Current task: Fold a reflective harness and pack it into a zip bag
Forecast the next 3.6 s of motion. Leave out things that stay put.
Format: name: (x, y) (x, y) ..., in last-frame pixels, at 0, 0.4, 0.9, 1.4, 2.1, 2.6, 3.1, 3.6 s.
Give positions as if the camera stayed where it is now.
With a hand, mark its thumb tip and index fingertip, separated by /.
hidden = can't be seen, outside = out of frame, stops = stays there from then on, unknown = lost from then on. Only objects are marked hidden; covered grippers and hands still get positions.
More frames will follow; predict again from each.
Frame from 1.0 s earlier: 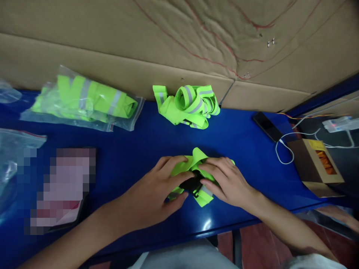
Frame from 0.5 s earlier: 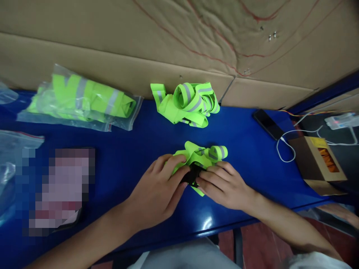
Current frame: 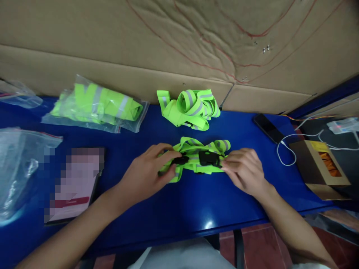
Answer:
neon green reflective harness: (197, 157) (199, 151) (222, 147) (218, 149) (214, 148) (205, 158) (187, 157) (190, 160)
left hand: (174, 166)/(181, 158) (148, 142)/(151, 138) (178, 167)/(182, 151) (186, 182)/(193, 175) (149, 161)/(165, 152) (194, 191)/(200, 167) (185, 173)/(194, 167) (182, 176)/(190, 169)
right hand: (222, 169)/(220, 168) (287, 135)/(289, 133) (270, 127)/(280, 118) (218, 159)/(215, 147) (302, 132)/(299, 140) (258, 164)/(235, 156) (210, 189)/(202, 174) (221, 160)/(225, 138)

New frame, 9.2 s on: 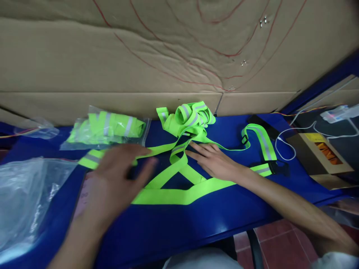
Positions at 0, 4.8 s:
neon green reflective harness: (181, 170) (230, 203)
right hand: (200, 161)/(186, 153) (319, 157)/(341, 139)

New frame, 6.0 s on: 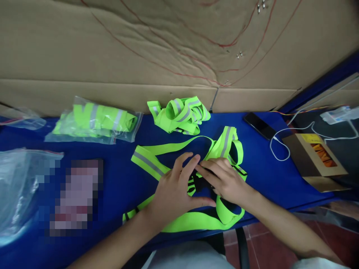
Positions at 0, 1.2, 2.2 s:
neon green reflective harness: (194, 182) (190, 187) (194, 192)
left hand: (216, 205)/(199, 157) (210, 204)/(199, 161) (178, 162)/(182, 153)
right hand: (208, 177)/(195, 167) (197, 187)/(186, 175) (221, 157)/(215, 141)

